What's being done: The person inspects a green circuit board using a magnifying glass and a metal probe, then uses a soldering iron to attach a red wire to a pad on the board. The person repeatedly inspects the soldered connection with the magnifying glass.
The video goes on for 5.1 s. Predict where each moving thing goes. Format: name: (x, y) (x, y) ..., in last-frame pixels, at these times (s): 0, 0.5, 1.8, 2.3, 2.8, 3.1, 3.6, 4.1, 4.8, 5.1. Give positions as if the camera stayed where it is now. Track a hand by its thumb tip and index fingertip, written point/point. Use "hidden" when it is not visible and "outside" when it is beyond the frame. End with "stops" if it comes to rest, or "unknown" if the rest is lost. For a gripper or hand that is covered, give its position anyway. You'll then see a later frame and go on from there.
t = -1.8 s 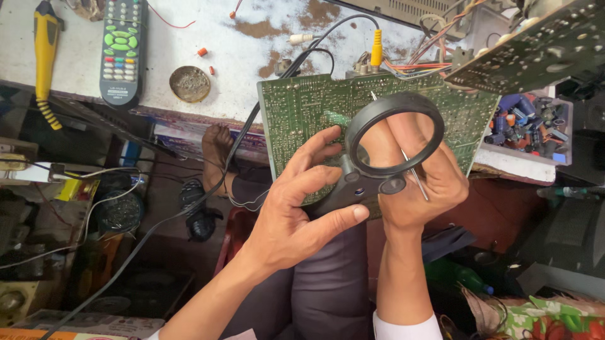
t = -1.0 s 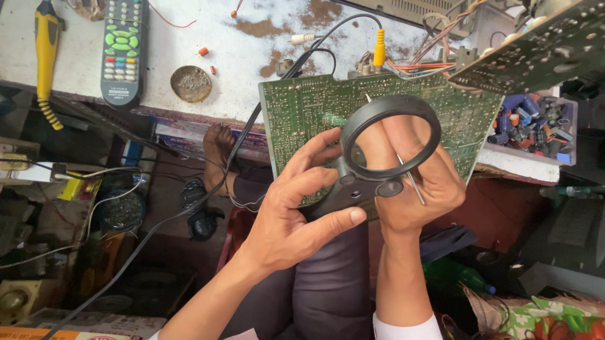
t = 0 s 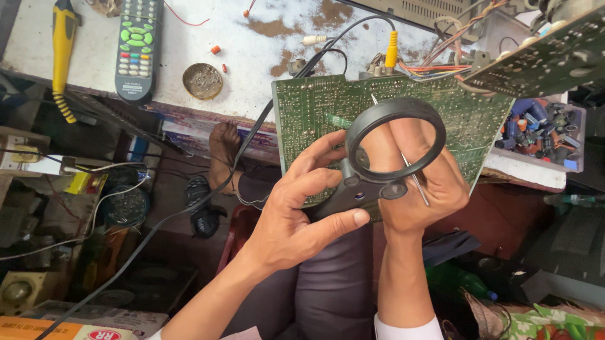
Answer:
black magnifying glass: (381, 159) (375, 157) (366, 157) (361, 157) (359, 158) (359, 159) (359, 161) (359, 164) (353, 164) (353, 164)
metal tweezers (probe): (402, 152) (394, 151) (385, 152) (382, 151) (381, 151) (381, 152) (375, 161) stops
left hand: (363, 223)/(350, 188) (360, 222)/(357, 183) (352, 223)/(349, 183) (350, 224)/(345, 184) (348, 224)/(344, 185) (349, 225)/(343, 188) (348, 227)/(342, 189) (348, 229)/(341, 196) (345, 230)/(337, 198) (343, 230)/(338, 196)
right hand: (385, 133)/(401, 120) (378, 135)/(395, 118) (369, 134)/(386, 116) (366, 135)/(385, 117) (368, 137)/(386, 118) (367, 138)/(386, 119) (359, 143)/(375, 127) (361, 147)/(379, 126) (360, 143)/(375, 130) (364, 146)/(375, 129)

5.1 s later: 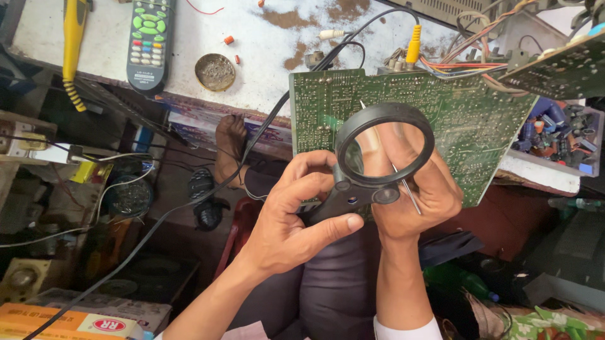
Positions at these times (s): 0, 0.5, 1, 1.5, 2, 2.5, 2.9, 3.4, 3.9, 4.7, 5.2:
black magnifying glass: (371, 162) (370, 163) (367, 161) (360, 159) (356, 157) (324, 141) outside outside outside stops
metal tweezers (probe): (390, 160) (386, 160) (385, 158) (387, 159) (386, 157) (387, 158) (383, 148) stops
left hand: (355, 229)/(350, 194) (355, 228)/(350, 195) (354, 227)/(348, 194) (349, 227)/(344, 192) (348, 224)/(343, 188) (326, 208)/(321, 175) (226, 31)/(217, 28) outside (360, 18)/(325, 29) (334, 38)/(340, 64) (338, 57)/(341, 66)
right hand: (379, 144)/(392, 126) (370, 143)/(387, 122) (376, 143)/(386, 126) (382, 150)/(386, 137) (383, 145)/(386, 137) (376, 140)/(382, 136) (370, 133)/(379, 130) (372, 129)/(380, 127) stops

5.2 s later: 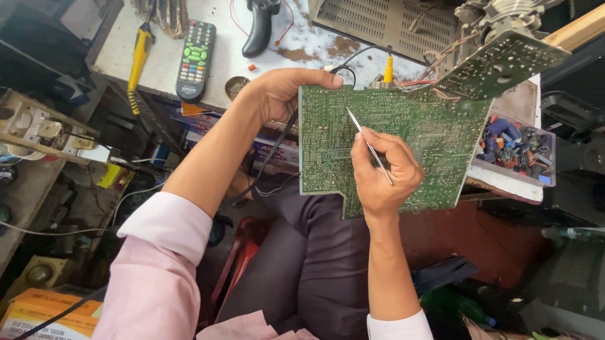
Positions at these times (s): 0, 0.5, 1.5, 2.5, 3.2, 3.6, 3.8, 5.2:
right hand: (359, 134)/(366, 131) (360, 136)/(366, 133) (358, 139)/(364, 136) (359, 138)/(365, 135) (357, 138)/(363, 135) (358, 141)/(365, 140) (357, 140)/(363, 141) (352, 142)/(358, 141)

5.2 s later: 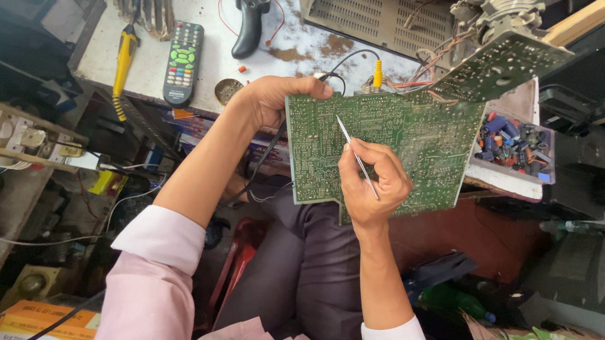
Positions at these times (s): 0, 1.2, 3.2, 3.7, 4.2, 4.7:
black magnifying glass: (251, 12) (251, 12) hidden (287, 119) (342, 153) (342, 157)
metal tweezers (probe): (357, 158) (359, 158) (329, 286) (335, 277) (398, 198) (362, 165)
left hand: (327, 90)/(331, 98) (328, 90)/(331, 98) (273, 6)/(257, 24) (296, 176)/(289, 151) (334, 207)/(328, 180) (335, 213)/(331, 179)
right hand: (347, 144)/(353, 143) (350, 144)/(357, 144) (317, 280)/(321, 276) (323, 273)/(328, 266) (386, 188)/(399, 183) (351, 160)/(362, 152)

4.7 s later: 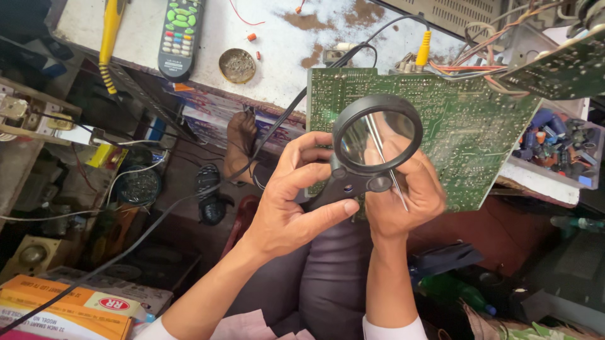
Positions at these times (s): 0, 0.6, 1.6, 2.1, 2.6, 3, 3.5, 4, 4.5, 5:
black magnifying glass: (366, 152) (362, 151) (376, 154) (381, 154) (406, 146) (416, 145) (426, 144) (420, 150) stops
metal tweezers (probe): (385, 160) (372, 158) (386, 155) (392, 156) (418, 154) (437, 149) (443, 149) (433, 144) stops
left hand: (351, 213)/(349, 175) (349, 213)/(347, 179) (357, 217)/(352, 180) (362, 220)/(356, 184) (381, 211)/(377, 173) (387, 211)/(382, 176) (397, 209)/(393, 175) (391, 213)/(390, 179) stops
right hand: (372, 152)/(386, 144) (358, 145)/(375, 130) (367, 139)/(385, 123) (371, 138)/(392, 119) (402, 144)/(423, 125) (425, 132)/(442, 119) (424, 130)/(447, 112) (419, 136)/(444, 114) (414, 138)/(446, 113) (415, 139)/(445, 115)

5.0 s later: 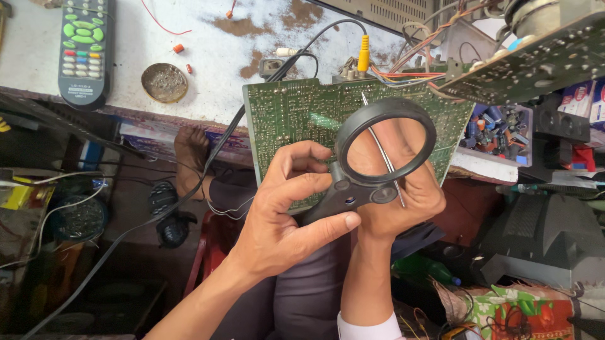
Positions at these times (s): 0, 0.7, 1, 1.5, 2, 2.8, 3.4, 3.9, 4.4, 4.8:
black magnifying glass: (372, 161) (371, 161) (370, 162) (368, 163) (366, 165) (359, 166) (358, 166) (355, 165) (351, 164) (347, 164)
metal tweezers (probe): (383, 151) (381, 153) (380, 154) (380, 156) (378, 157) (374, 159) (369, 157) (364, 157) stops
left hand: (354, 227)/(344, 189) (351, 228)/(343, 190) (350, 229)/(344, 189) (348, 229)/(342, 189) (347, 232)/(341, 192) (341, 232)/(337, 188) (340, 232)/(334, 189) (336, 232)/(333, 190) (335, 233)/(330, 189) (332, 232)/(327, 189)
right hand: (368, 145)/(394, 119) (363, 145)/(388, 123) (363, 147)/(384, 128) (367, 150)/(388, 128) (364, 150)/(383, 129) (358, 146)/(377, 129) (358, 154)/(379, 130) (347, 147)/(365, 130) stops

